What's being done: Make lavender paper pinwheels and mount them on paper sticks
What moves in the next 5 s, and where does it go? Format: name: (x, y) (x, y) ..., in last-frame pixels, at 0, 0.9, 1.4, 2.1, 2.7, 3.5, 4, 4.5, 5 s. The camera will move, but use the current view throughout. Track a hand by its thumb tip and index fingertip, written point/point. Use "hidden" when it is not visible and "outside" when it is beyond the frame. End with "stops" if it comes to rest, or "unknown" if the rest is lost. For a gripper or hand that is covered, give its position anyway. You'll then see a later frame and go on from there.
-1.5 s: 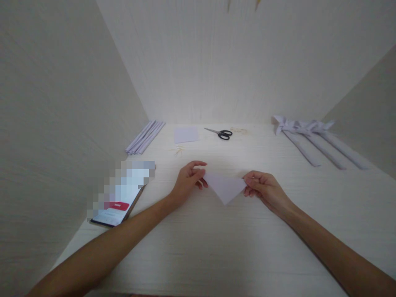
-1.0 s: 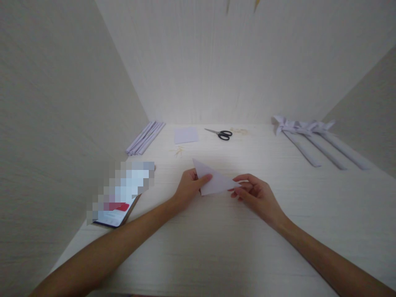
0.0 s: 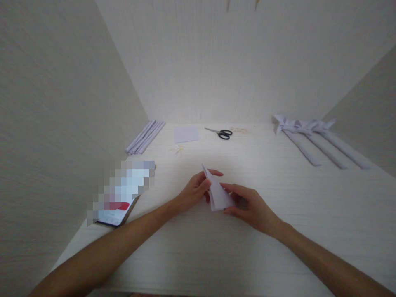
creased lavender paper square: (218, 197) (218, 195) (219, 202) (223, 191) (228, 188) (214, 186) (221, 198) (219, 200) (226, 174)
left hand: (211, 179)/(221, 176) (212, 181)/(222, 177) (221, 189)/(219, 187) (220, 181)/(221, 178) (221, 185)/(222, 182) (214, 179)/(210, 177) (220, 191)/(218, 187) (226, 204)/(229, 196) (204, 163)/(211, 159)
right hand: (223, 209)/(219, 187) (227, 212)/(219, 188) (229, 208)/(217, 190) (235, 188)/(232, 198) (243, 176)/(240, 183) (239, 191)/(231, 184) (231, 203)/(227, 203) (227, 202)/(227, 208) (241, 181)/(237, 181)

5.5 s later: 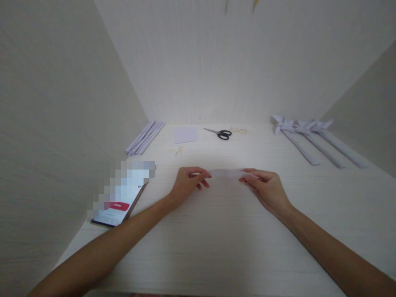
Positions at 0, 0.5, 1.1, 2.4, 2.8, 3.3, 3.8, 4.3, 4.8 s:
creased lavender paper square: (225, 174) (226, 166) (228, 164) (229, 209) (231, 220) (230, 224) (228, 223) (229, 230) (229, 232)
left hand: (210, 172)/(211, 177) (210, 172)/(208, 177) (211, 170)/(210, 175) (217, 177)/(220, 171) (221, 196)/(228, 187) (225, 193)/(224, 195) (225, 193)/(225, 192) (228, 196)/(227, 197) (227, 196)/(226, 199)
right hand: (243, 177)/(241, 175) (245, 172)/(246, 173) (249, 167)/(250, 169) (225, 198)/(220, 199) (225, 209)/(220, 211) (223, 211)/(222, 216) (221, 212)/(225, 222) (223, 219)/(228, 231) (223, 222)/(230, 236)

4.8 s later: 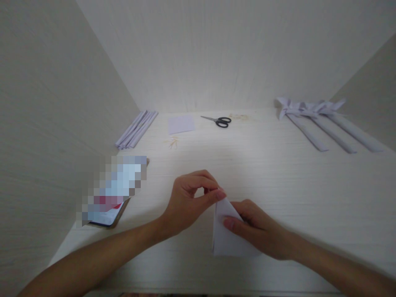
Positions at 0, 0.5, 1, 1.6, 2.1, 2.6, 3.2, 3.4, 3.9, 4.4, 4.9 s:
creased lavender paper square: (228, 233) (227, 232) (227, 231) (227, 235) (226, 233) (227, 233) (227, 229) (225, 223) (218, 194) (210, 176) (212, 171)
left hand: (226, 193)/(224, 196) (223, 189)/(225, 197) (226, 193)/(230, 195) (226, 193)/(230, 197) (222, 182)/(230, 194) (226, 188)/(229, 197) (222, 183)/(226, 192) (220, 181)/(225, 191) (209, 161)/(213, 169) (180, 150)/(190, 155) (183, 151)/(191, 154)
right hand: (222, 222)/(230, 235) (220, 223)/(229, 234) (221, 218)/(228, 231) (221, 224)/(233, 236) (220, 218)/(229, 235) (220, 218)/(229, 234) (217, 216)/(229, 229) (216, 210)/(223, 224) (212, 193)/(218, 204) (221, 181)/(224, 181) (238, 165)/(240, 167)

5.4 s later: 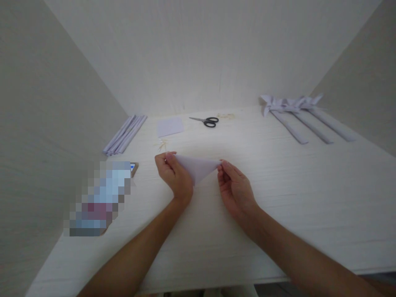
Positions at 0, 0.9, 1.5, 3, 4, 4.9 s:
creased lavender paper square: (196, 168) (197, 167) (205, 166) (212, 166) (217, 182) (216, 164)
left hand: (166, 154)/(175, 157) (167, 154)/(176, 157) (175, 151)/(182, 157) (191, 151)/(194, 159) (212, 170)/(202, 184) (198, 159)/(197, 161)
right hand: (222, 162)/(225, 162) (225, 159)/(227, 160) (228, 156)/(228, 163) (233, 151)/(234, 154) (225, 152)/(230, 159) (235, 144)/(239, 151)

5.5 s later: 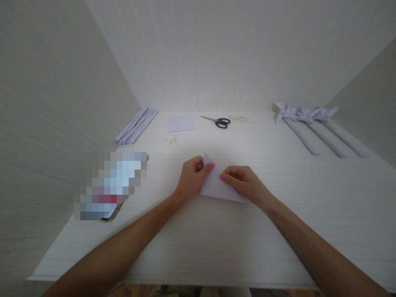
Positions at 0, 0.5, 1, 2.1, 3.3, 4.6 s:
creased lavender paper square: (217, 185) (207, 175) (195, 160) (225, 201) (217, 194) (215, 174)
left hand: (215, 164)/(208, 170) (202, 155)/(194, 163) (188, 149)/(182, 158) (224, 181)/(210, 189) (222, 176)/(213, 182) (205, 160)/(205, 157)
right hand: (220, 175)/(225, 184) (221, 173)/(229, 183) (233, 171)/(241, 182) (234, 181)/(241, 185) (221, 182)/(230, 190) (234, 169)/(243, 176)

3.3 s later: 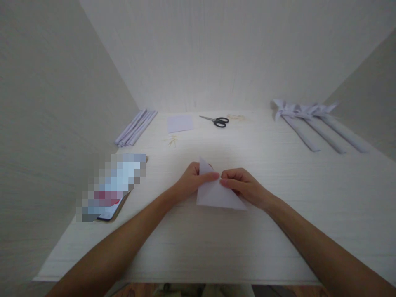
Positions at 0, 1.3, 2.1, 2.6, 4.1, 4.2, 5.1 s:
creased lavender paper square: (215, 192) (213, 173) (227, 196) (268, 159) (205, 156) (205, 160) (203, 154)
left hand: (220, 175)/(211, 181) (204, 160)/(203, 156) (225, 181)/(217, 188) (211, 166)/(207, 174) (209, 162)/(209, 163) (209, 161)/(210, 162) (205, 159)/(207, 154)
right hand: (219, 180)/(228, 189) (232, 167)/(242, 174) (228, 165)/(238, 181) (275, 137)/(275, 151) (217, 173)/(223, 170) (219, 167)/(223, 168) (220, 122)/(220, 123)

